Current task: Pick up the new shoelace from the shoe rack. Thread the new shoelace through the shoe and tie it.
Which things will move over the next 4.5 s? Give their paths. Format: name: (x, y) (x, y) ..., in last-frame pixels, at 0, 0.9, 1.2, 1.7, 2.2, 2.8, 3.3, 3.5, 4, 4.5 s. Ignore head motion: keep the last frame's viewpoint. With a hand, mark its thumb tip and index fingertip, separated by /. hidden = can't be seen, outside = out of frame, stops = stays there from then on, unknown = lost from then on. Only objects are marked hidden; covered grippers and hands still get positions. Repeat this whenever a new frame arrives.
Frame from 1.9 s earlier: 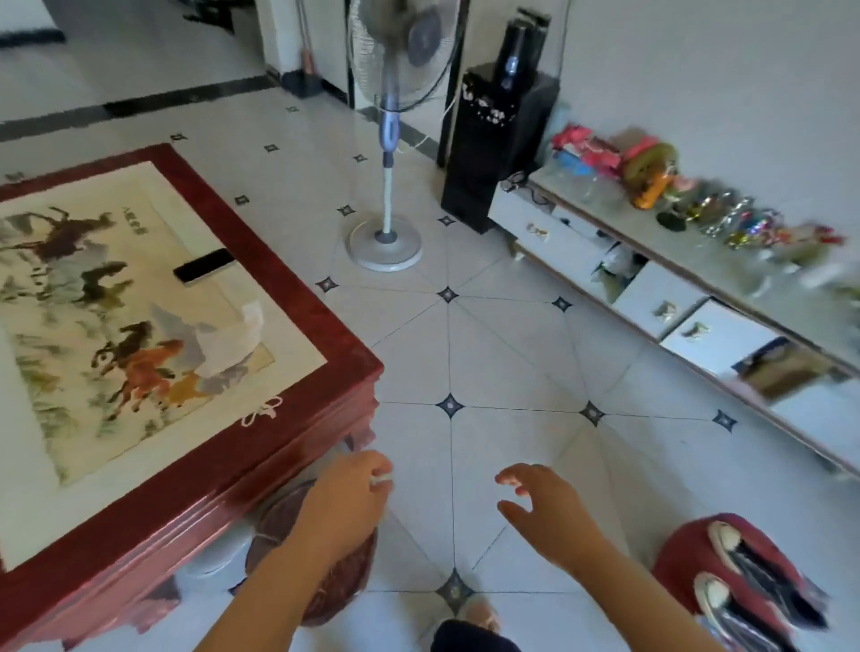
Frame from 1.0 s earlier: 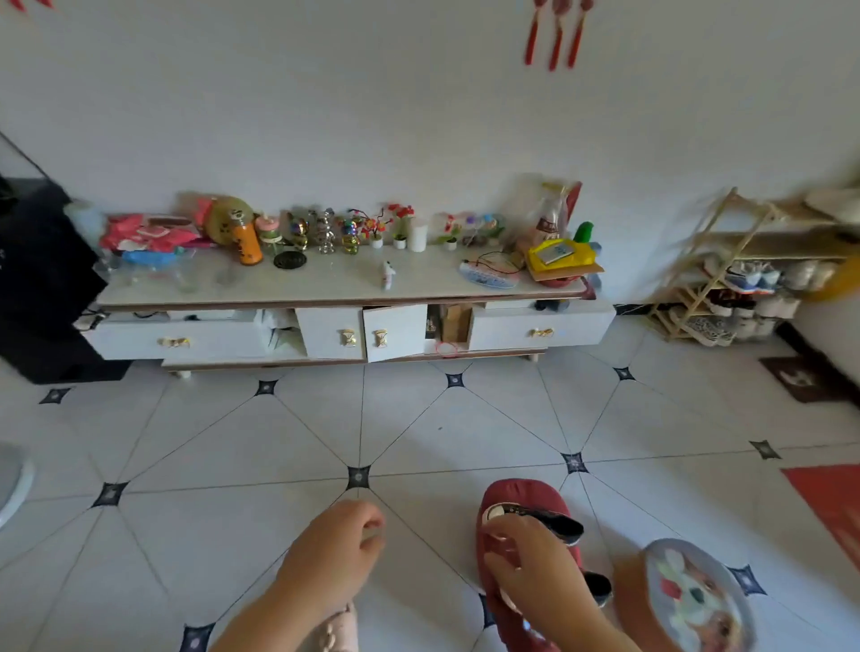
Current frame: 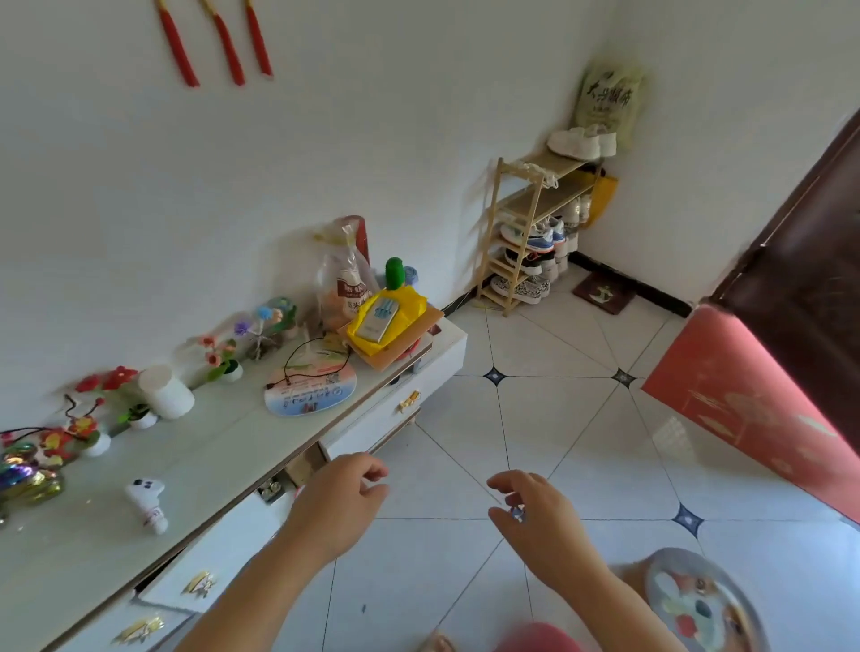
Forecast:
white shoelace: (535, 172) (535, 172) (535, 172) (535, 172) (535, 172) (535, 172) (535, 172) (534, 175) (533, 171) (543, 128)
left hand: (382, 474)/(387, 462) (556, 241)/(558, 243) (600, 211)/(599, 214) (600, 173)/(597, 174) (582, 145)/(578, 147) (559, 137)/(554, 141) (543, 148)/(537, 152) (538, 150)/(532, 154) (528, 144)/(524, 147) (532, 116)/(536, 106)
right hand: (491, 505)/(483, 478) (614, 279)/(615, 272) (651, 234)/(650, 230) (657, 183)/(652, 180) (627, 147)/(621, 147) (582, 139)/(574, 140) (547, 151)/(539, 153) (532, 157)/(522, 157) (528, 154)/(525, 156) (538, 111)/(539, 110)

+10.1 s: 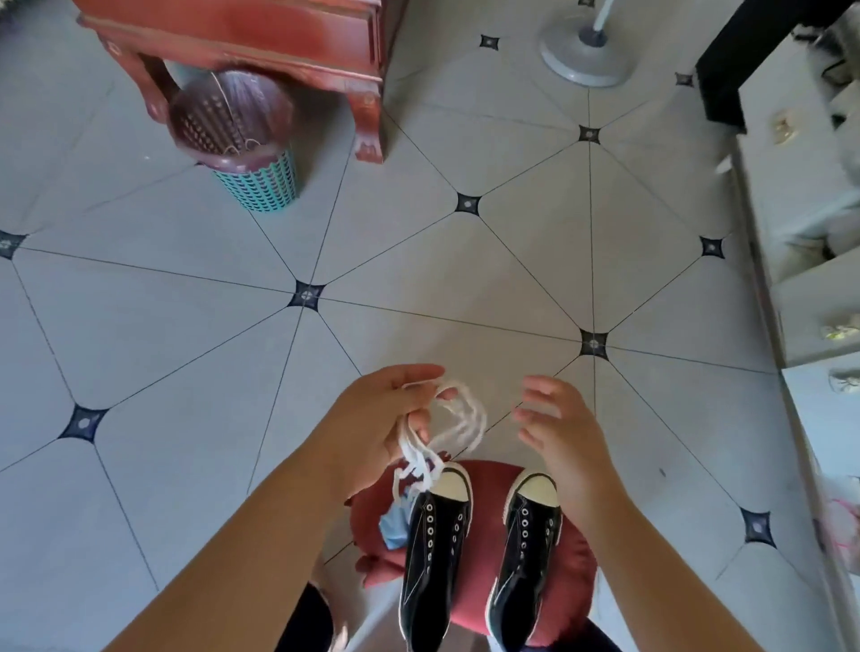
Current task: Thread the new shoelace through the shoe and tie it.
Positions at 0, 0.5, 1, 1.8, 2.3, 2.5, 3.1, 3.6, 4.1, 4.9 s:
white shoelace: (437, 433) (453, 473) (434, 593) (438, 574) (439, 554) (439, 559) (433, 579) (448, 570) (454, 577) (458, 578)
left hand: (435, 391)/(449, 375) (443, 444)/(446, 417) (449, 586)/(451, 544) (441, 511)/(456, 508) (423, 517)/(434, 512) (408, 524)/(419, 519) (443, 574)/(444, 554) (389, 488)/(395, 484) (403, 505)/(414, 509) (392, 546)/(402, 545)
right hand: (515, 414)/(511, 381) (466, 476)/(458, 484) (472, 548)/(457, 549) (431, 579)/(444, 559) (444, 539)/(447, 541) (450, 534)/(451, 539) (429, 550)/(428, 546) (505, 547)/(489, 560) (503, 565)/(486, 575) (511, 570)/(497, 577)

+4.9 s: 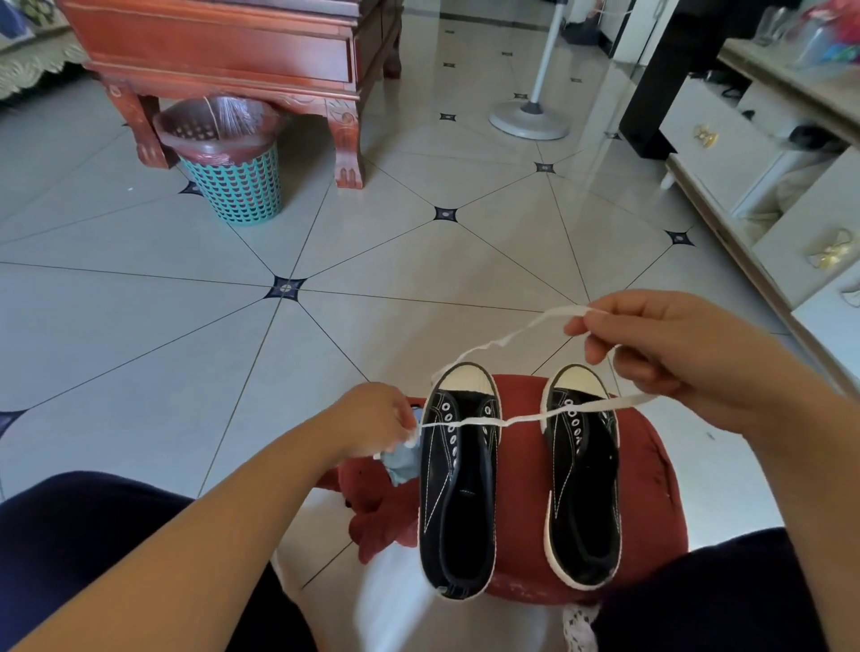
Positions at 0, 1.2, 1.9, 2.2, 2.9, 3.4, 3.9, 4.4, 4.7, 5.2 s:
white shoelace: (504, 417) (495, 465) (489, 474) (483, 469) (473, 491) (467, 501) (466, 502) (474, 499) (474, 501) (477, 489)
left hand: (402, 435)/(416, 436) (555, 366)/(577, 363) (588, 364)/(588, 361) (574, 375)/(574, 358) (566, 377)/(564, 385) (557, 386)/(556, 395) (568, 389)/(561, 395) (587, 380)/(585, 374) (595, 402)/(591, 388) (601, 397)/(601, 400)
right hand: (582, 317)/(564, 334) (550, 397)/(545, 372) (581, 355)/(583, 378) (607, 361)/(600, 365) (582, 394)/(579, 399) (577, 408)/(574, 403) (583, 401)/(567, 392) (598, 395)/(589, 393) (598, 407)/(588, 399) (600, 401)/(604, 402)

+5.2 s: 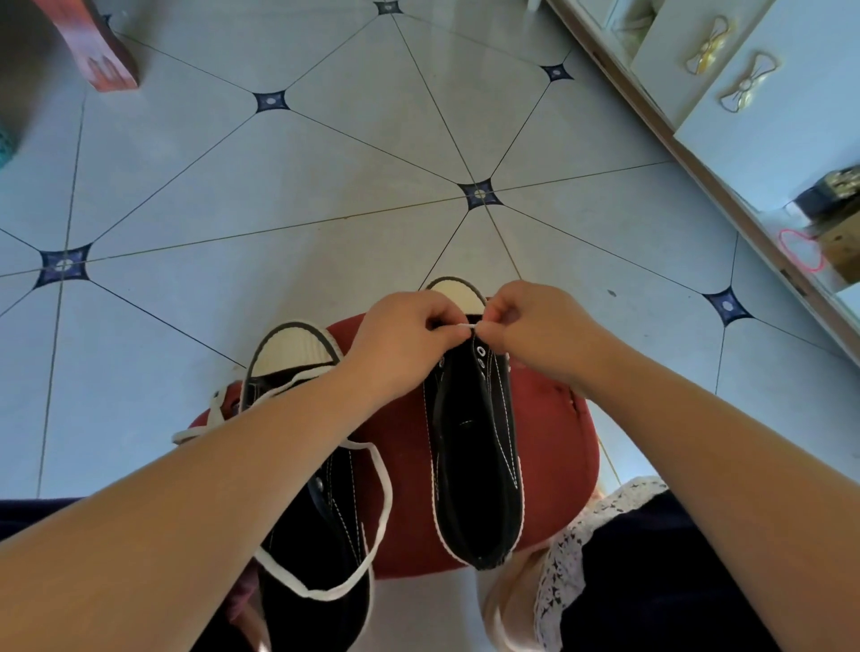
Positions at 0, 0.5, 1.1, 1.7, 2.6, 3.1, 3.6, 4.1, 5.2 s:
white shoelace: (329, 504) (333, 503) (321, 449) (311, 431) (311, 430) (315, 434) (365, 460) (359, 460) (503, 338)
left hand: (471, 321)/(472, 323) (468, 316)/(477, 317) (471, 323)/(475, 329) (468, 320)/(477, 321) (462, 318)/(480, 307) (515, 334)/(502, 323) (495, 339)/(486, 308) (492, 336)/(487, 305) (437, 331)/(416, 311)
right hand: (470, 326)/(476, 324) (517, 365)/(484, 349) (508, 375)/(479, 344) (484, 346)/(485, 340) (491, 344)/(490, 342) (535, 315)/(524, 315) (635, 264)/(626, 255) (552, 297)/(540, 300) (567, 264)/(571, 280)

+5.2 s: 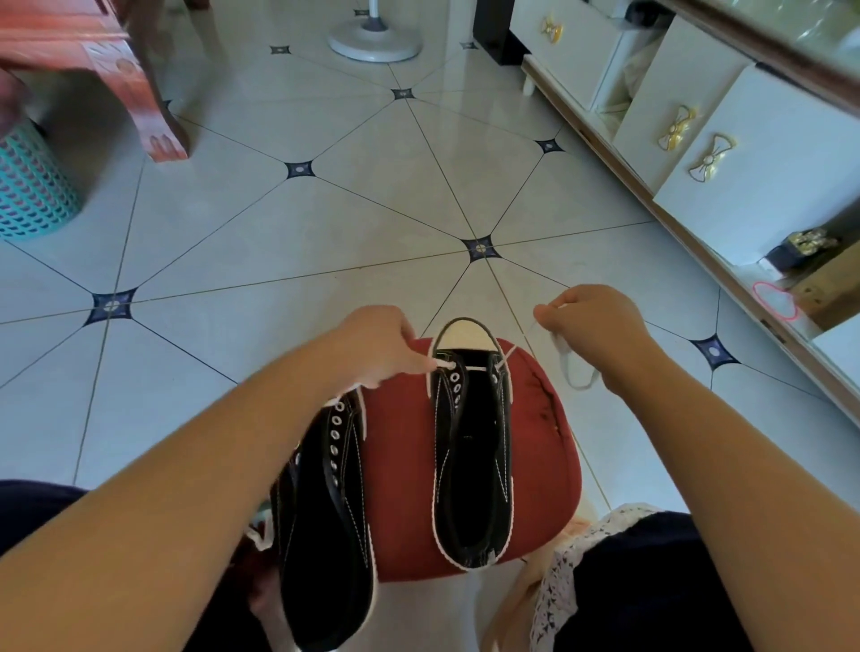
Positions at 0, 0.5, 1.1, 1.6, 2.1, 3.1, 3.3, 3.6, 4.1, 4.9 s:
white shoelace: (490, 366) (446, 372) (426, 306) (473, 324) (453, 365) (507, 371) (511, 388) (470, 372) (437, 384) (463, 378)
left hand: (436, 358)/(419, 342) (495, 339)/(510, 323) (421, 281)/(436, 290) (412, 357)/(419, 379) (413, 269)/(430, 260) (479, 361)/(493, 378) (480, 363)/(491, 376) (466, 357)/(491, 373) (459, 400)/(475, 407) (391, 396)/(412, 395)
right hand: (541, 305)/(547, 319) (481, 352)/(483, 317) (490, 326)/(487, 287) (611, 264)/(602, 263) (568, 265)/(538, 257) (504, 299)/(469, 322) (508, 281)/(470, 300) (435, 362)/(389, 335) (447, 360)/(422, 318) (509, 386)/(517, 384)

